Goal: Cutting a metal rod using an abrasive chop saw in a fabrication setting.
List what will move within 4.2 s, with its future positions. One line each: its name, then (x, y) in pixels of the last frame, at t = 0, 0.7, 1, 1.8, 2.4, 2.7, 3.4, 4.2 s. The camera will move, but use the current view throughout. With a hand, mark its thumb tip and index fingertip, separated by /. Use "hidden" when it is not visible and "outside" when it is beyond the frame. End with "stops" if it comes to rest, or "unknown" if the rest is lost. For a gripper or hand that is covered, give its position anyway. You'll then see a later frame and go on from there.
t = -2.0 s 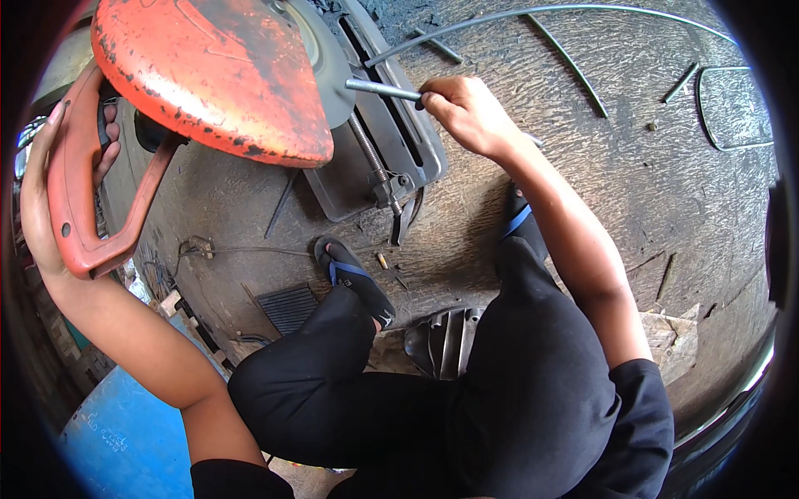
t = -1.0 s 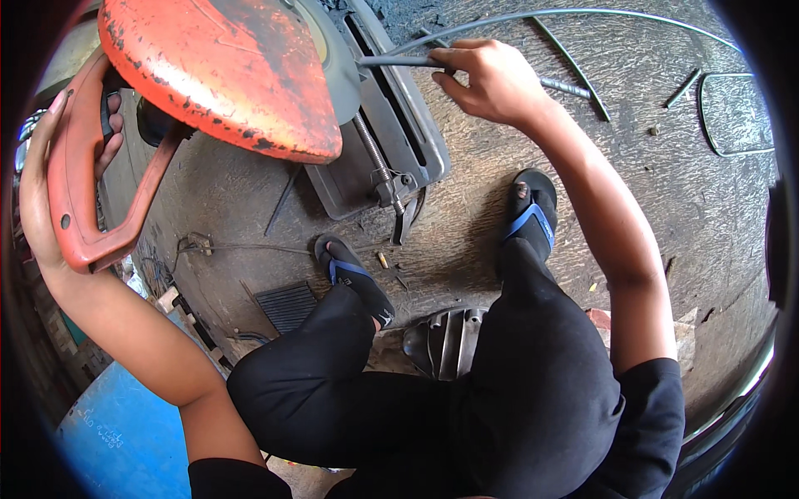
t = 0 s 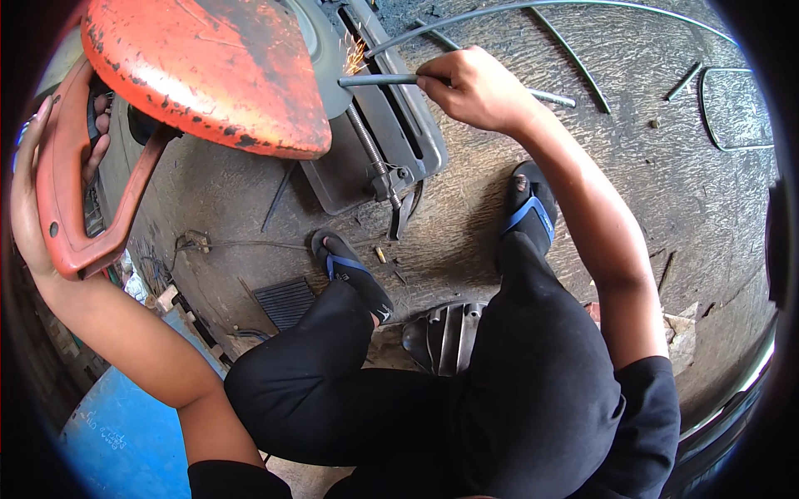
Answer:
short grey metal rod: (457, 84) (457, 80) (460, 79) (445, 91) (456, 29) (455, 25) (478, 114) (491, 105)
right hand: (423, 81)/(422, 76) (423, 83)/(419, 70) (424, 81)/(420, 67) (439, 84)/(431, 101) (414, 48)/(420, 40) (414, 47)/(416, 39) (476, 113)/(477, 117) (497, 95)/(486, 100)

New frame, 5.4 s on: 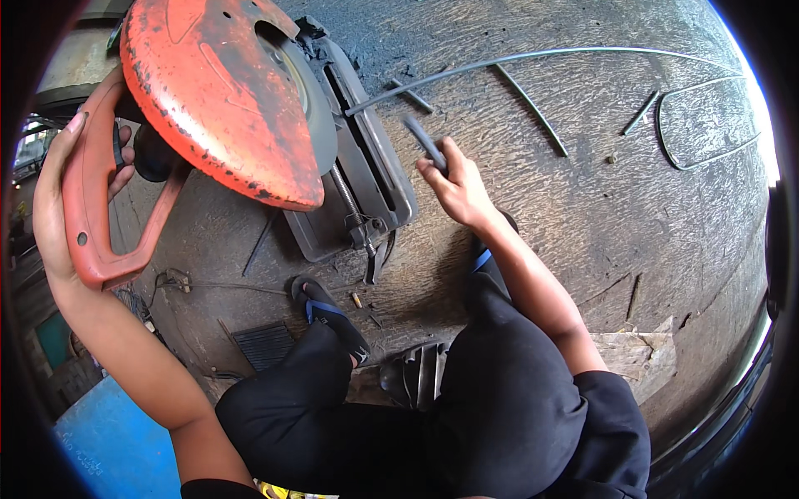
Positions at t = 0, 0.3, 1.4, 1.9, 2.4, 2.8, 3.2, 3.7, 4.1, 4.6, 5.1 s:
short grey metal rod: (446, 170) (402, 180) (386, 194) (393, 183) (385, 193) (387, 194) (390, 195) (387, 199) (381, 202) (390, 195) (380, 209)
left hand: (79, 116)/(109, 110) (85, 117)/(112, 117) (75, 121)/(105, 111) (75, 121)/(101, 111) (77, 116)/(104, 98) (74, 115)/(100, 95) (72, 112)/(101, 96) (76, 117)/(100, 100) stops
right hand: (427, 157)/(431, 162) (399, 164)/(391, 183) (372, 191)/(373, 180) (389, 171)/(382, 183) (375, 181)/(368, 199) (372, 186)/(375, 194) (375, 185)/(370, 181) (374, 187)/(365, 201) (366, 190)/(365, 200) (381, 175)/(367, 185) (372, 187)/(357, 209)

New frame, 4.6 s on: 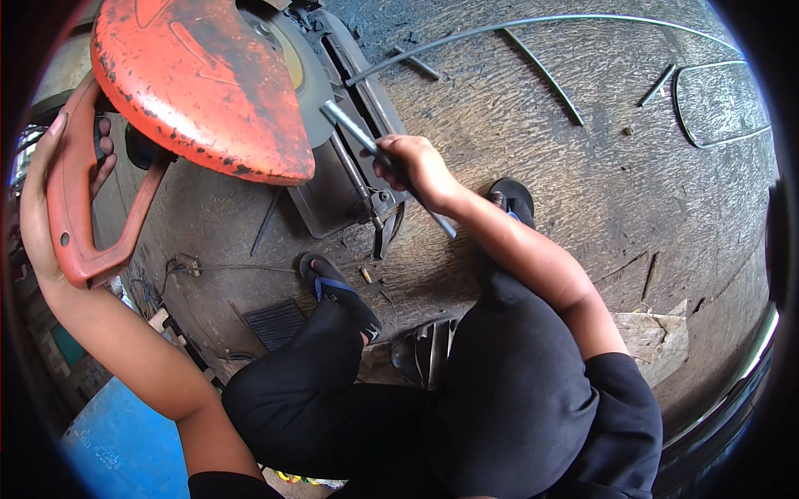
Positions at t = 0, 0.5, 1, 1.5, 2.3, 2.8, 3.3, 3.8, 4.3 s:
short grey metal rod: (392, 166) (382, 181) (375, 175) (390, 166) (375, 174) (384, 178) (379, 173) (392, 172) (380, 176)
right hand: (381, 145)/(367, 156) (371, 158)/(356, 181) (360, 160)/(357, 179) (381, 147)/(367, 159) (362, 169)/(363, 167) (378, 156)/(360, 171) (362, 159)/(355, 173) (387, 146)/(365, 165) (363, 160)/(358, 177)

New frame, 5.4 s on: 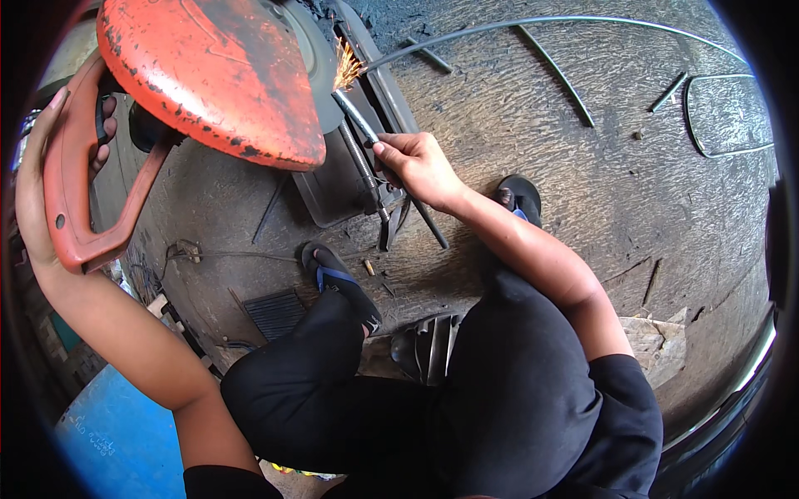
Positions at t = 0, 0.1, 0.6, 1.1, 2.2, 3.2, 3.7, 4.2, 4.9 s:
short grey metal rod: (391, 165) (391, 164) (396, 168) (393, 164) (432, 123) (447, 51) (441, 71) (418, 136) (418, 139)
right hand: (375, 146)/(378, 167) (374, 145)/(376, 159) (388, 144)/(369, 152) (375, 146)/(375, 166) (402, 112)/(402, 107) (401, 71)/(392, 52) (404, 84)/(407, 72) (397, 133)/(394, 120) (398, 132)/(394, 117)

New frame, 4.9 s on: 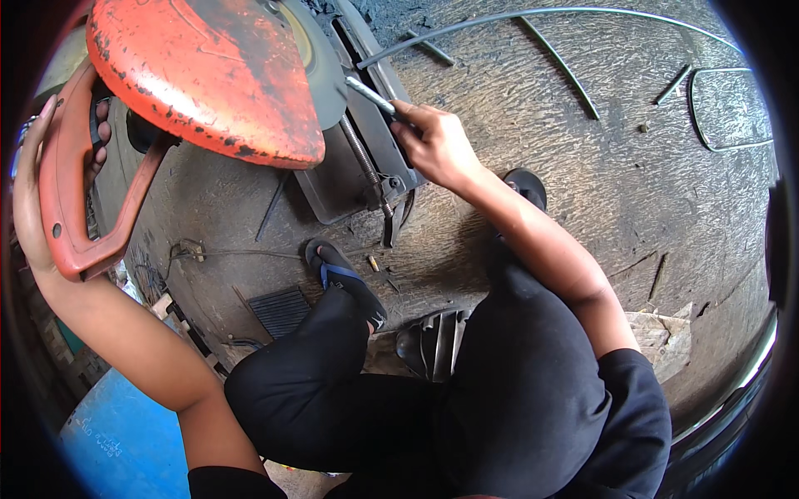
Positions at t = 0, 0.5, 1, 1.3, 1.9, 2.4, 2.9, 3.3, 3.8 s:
short grey metal rod: (422, 133) (414, 148) (400, 155) (450, 90) (440, 34) (441, 35) (439, 33) (446, 40) (436, 30)
right hand: (401, 126)/(397, 111) (392, 133)/(391, 141) (382, 143)/(382, 124) (422, 91)/(426, 77) (405, 57)/(404, 42) (403, 57)/(397, 41) (404, 54)/(393, 39) (413, 60)/(409, 45) (402, 52)/(401, 38)

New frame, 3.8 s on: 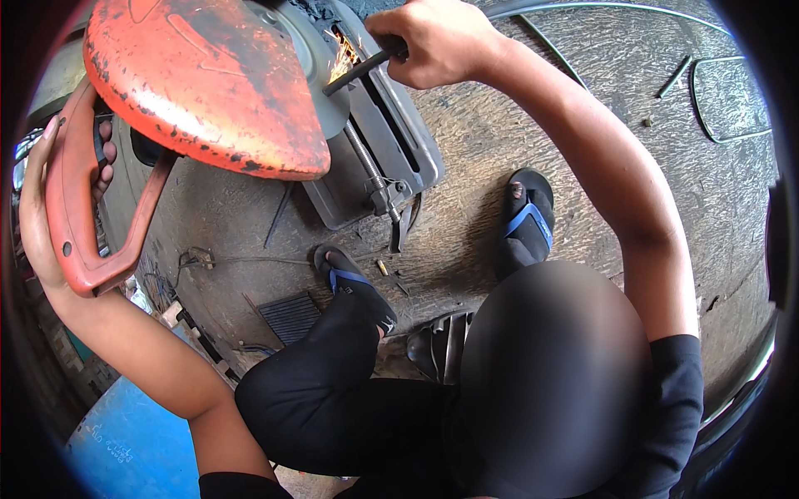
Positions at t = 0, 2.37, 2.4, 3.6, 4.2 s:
short grey metal rod: (434, 32) (45, 285) (45, 279) (524, 9) (428, 140)
left hand: (52, 134)/(85, 109) (52, 283)/(54, 267) (52, 279)/(54, 265) (48, 360)/(30, 281) (54, 176)/(94, 139)
right hand: (402, 56)/(400, 42) (59, 387)/(63, 311) unknown

